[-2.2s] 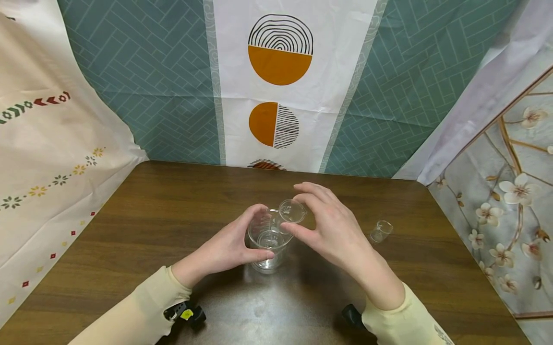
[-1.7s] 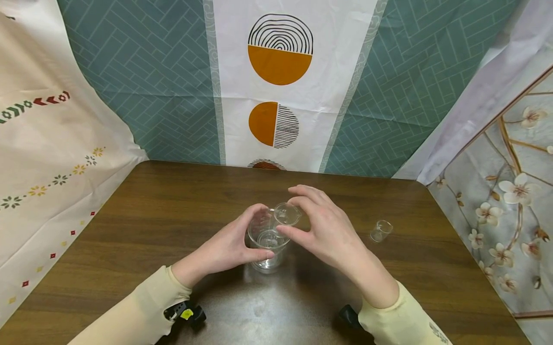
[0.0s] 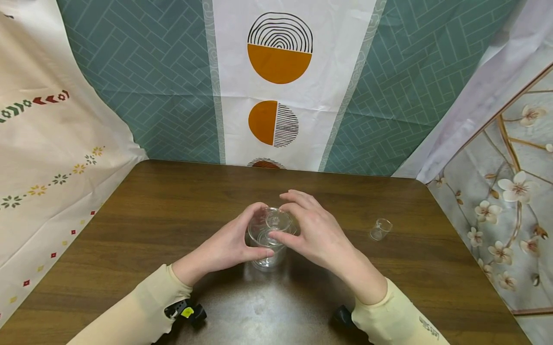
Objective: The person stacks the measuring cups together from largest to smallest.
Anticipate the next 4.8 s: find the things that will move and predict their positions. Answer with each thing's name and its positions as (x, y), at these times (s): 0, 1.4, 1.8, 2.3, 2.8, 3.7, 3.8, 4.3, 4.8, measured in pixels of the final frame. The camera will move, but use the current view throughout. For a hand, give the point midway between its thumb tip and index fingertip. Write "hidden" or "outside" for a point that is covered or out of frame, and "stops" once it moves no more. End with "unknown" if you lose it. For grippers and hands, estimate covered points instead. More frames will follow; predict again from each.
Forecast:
small glass measuring cup: (276, 225) (275, 228) (273, 228) (272, 228) (271, 230) (268, 233) stops
right hand: (273, 227) (271, 229) (270, 230) (270, 229) (268, 230) (269, 232) (269, 232) (266, 233) (266, 235)

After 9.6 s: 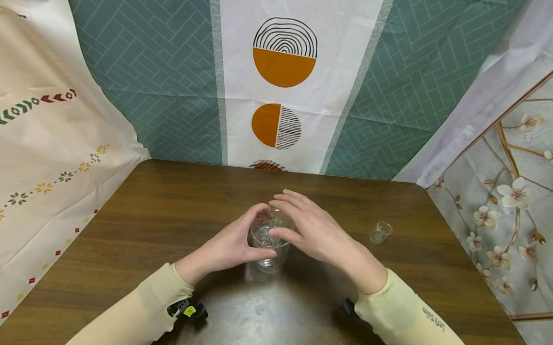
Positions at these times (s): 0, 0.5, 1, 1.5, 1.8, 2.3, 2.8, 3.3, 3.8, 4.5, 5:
right hand: (268, 219) (273, 214) (279, 211) (287, 210) (292, 210) (300, 208) unknown

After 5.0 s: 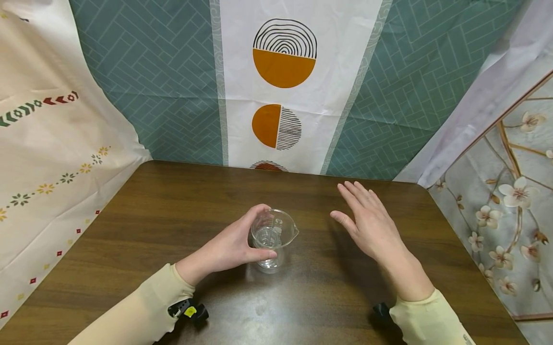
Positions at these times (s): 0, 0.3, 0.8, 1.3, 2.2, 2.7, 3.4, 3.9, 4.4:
right hand: (334, 200) (337, 200) (342, 198) (346, 199) (355, 200) (358, 202) (366, 205) (373, 212) (377, 215)

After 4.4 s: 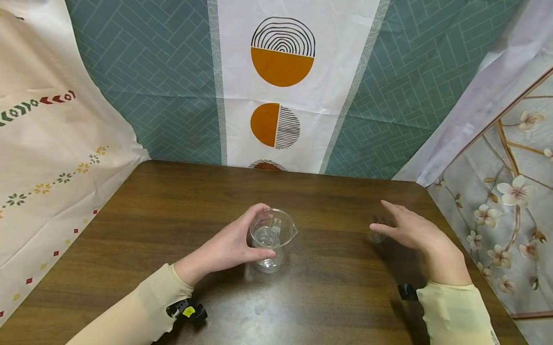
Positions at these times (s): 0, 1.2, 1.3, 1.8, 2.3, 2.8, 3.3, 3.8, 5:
smallest glass measuring cup: (378, 233) (378, 233) (378, 233) (381, 230) (380, 229) (378, 227) (377, 226) (375, 221) (361, 212)
right hand: (376, 214) (381, 226) (381, 226) (381, 230) (378, 229) (375, 227) (375, 226) (373, 220) (358, 214)

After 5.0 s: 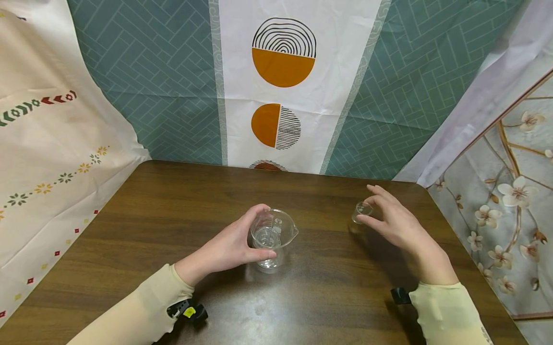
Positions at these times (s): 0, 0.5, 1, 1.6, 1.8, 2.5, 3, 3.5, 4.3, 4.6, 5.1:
smallest glass measuring cup: (362, 213) (355, 212) (349, 211) (338, 208) (335, 207) (325, 207) (318, 206) (312, 206) (305, 206) (301, 207) (294, 209)
right hand: (359, 215) (353, 214) (347, 213) (335, 211) (332, 210) (324, 209) (316, 210) (310, 210) (303, 209) (299, 211) (292, 213)

